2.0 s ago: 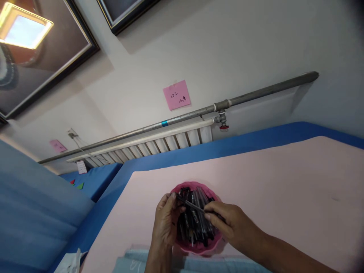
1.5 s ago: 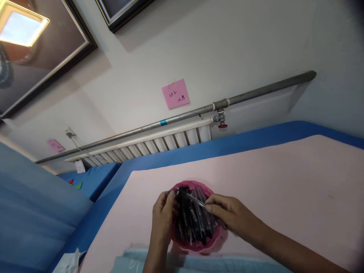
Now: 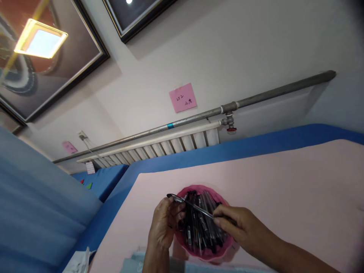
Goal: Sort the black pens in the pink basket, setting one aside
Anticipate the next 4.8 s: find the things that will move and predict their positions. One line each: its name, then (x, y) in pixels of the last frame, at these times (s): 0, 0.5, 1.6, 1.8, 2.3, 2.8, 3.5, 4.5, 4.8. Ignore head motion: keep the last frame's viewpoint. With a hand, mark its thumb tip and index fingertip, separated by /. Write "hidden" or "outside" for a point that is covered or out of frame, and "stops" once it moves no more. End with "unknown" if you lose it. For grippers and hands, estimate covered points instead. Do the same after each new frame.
black pen with clear barrel: (197, 208) (199, 211) (244, 177) stops
black pen with clear barrel: hidden hidden hidden hidden hidden (207, 207) (202, 215) stops
left hand: (174, 196)/(173, 198) (179, 197)/(177, 201) (192, 211)/(195, 212) (194, 213)/(197, 217) (195, 218)/(196, 218) (175, 196)/(176, 201) (171, 193)/(167, 195) stops
right hand: (214, 217)/(216, 226) (214, 219)/(216, 227) (251, 180)/(252, 187) (230, 192)/(228, 197) (220, 219)/(218, 216) (219, 215)/(216, 218) (217, 223)/(218, 229) (218, 222)/(219, 230) (217, 223)/(217, 228)

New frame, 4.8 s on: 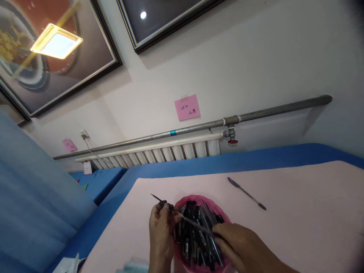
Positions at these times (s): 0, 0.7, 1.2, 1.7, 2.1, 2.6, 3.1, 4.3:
black pen with clear barrel: (200, 227) (200, 228) (204, 220) (212, 212) (217, 207) (216, 209) (199, 233) (202, 232)
left hand: (169, 201)/(166, 204) (170, 202)/(167, 204) (186, 206)/(186, 203) (178, 205)/(180, 209) (184, 214)/(180, 225) (198, 251)/(198, 241) (177, 210)/(170, 204) (187, 214)/(184, 216)
right hand: (215, 237)/(214, 243) (216, 238)/(215, 246) (217, 232)/(213, 235) (217, 222)/(216, 224) (220, 216)/(219, 217) (220, 218)/(220, 218) (217, 248)/(212, 252) (215, 247)/(213, 250)

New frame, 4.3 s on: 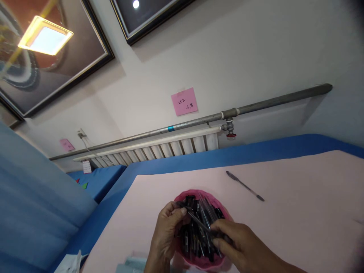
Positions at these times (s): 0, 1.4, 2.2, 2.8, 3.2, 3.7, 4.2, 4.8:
black pen with clear barrel: (202, 225) (214, 202) (221, 197) (223, 197) (223, 198) (223, 197) (223, 197) (217, 202)
left hand: (187, 209)/(184, 210) (168, 211)/(172, 211) (200, 219)/(203, 211) (208, 232)/(211, 226) (202, 234)/(215, 229) (198, 223)/(206, 219) (175, 212)/(179, 211) (184, 215)/(189, 212)
right hand: (215, 239)/(213, 242) (220, 211)/(214, 210) (223, 202)/(223, 203) (225, 200)/(225, 202) (225, 201)/(225, 202) (225, 201)/(225, 203) (225, 200)/(224, 202) (221, 208)/(218, 208)

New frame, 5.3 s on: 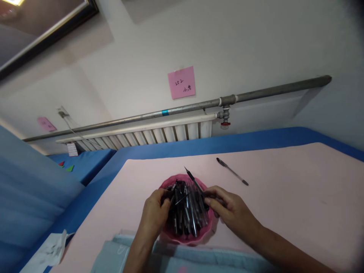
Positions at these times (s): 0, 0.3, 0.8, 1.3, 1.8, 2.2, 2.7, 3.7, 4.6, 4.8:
black pen with clear barrel: (200, 189) (201, 188) (201, 190) (201, 191) (201, 191) (202, 190) (208, 185) (213, 190) (193, 200) (193, 201)
left hand: (165, 199)/(171, 195) (170, 202)/(175, 202) (158, 195)/(164, 192) (153, 200)/(161, 200) (163, 214)/(166, 208) (161, 209)/(165, 210) (191, 202)/(187, 202) (200, 206)/(198, 204) (169, 190)/(168, 188) (170, 191)/(169, 189)
right hand: (206, 198)/(204, 198) (206, 198)/(203, 198) (206, 198)/(202, 198) (206, 198)/(204, 199) (206, 198)/(204, 199) (209, 198)/(205, 199) (211, 193)/(209, 192) (210, 197)/(209, 197) (204, 207)/(195, 205) (204, 207)/(195, 207)

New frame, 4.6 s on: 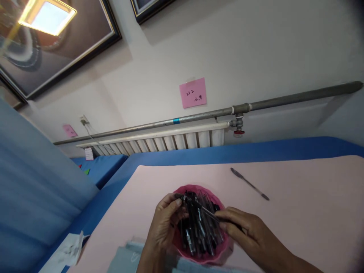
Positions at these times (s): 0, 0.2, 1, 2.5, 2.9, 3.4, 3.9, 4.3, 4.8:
black pen with clear barrel: (208, 212) (208, 213) (208, 219) (207, 218) (207, 218) (207, 218) (208, 219) (209, 223) (212, 205)
left hand: (183, 200)/(181, 198) (184, 201)/(182, 199) (185, 202)/(183, 197) (184, 198)/(181, 200) (184, 197)/(181, 200) (185, 198)/(182, 201) (186, 199)/(184, 200) (189, 201)/(186, 204) (167, 204)/(172, 203)
right hand: (221, 222)/(210, 218) (220, 222)/(210, 221) (218, 229)/(212, 227) (216, 232)/(213, 227) (217, 230)/(215, 228) (216, 227)/(215, 232) (216, 230)/(215, 230) (216, 234)/(217, 239) (216, 219)/(215, 222)

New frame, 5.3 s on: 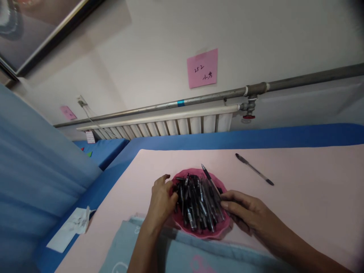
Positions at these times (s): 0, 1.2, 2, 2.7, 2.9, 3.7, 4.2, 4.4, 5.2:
left hand: (173, 194)/(178, 188) (170, 189)/(175, 188) (173, 184)/(177, 178) (168, 190)/(175, 192) (170, 191)/(176, 187) (168, 185)/(173, 183) (192, 192)/(196, 185) (208, 214)/(211, 199) (192, 197)/(198, 195)
right hand: (220, 200)/(217, 202) (220, 201)/(217, 203) (220, 203)/(216, 204) (219, 205)/(216, 205) (219, 204)/(216, 206) (219, 204)/(216, 205) (222, 195)/(221, 197) (224, 193)/(224, 194) (223, 193)/(223, 198)

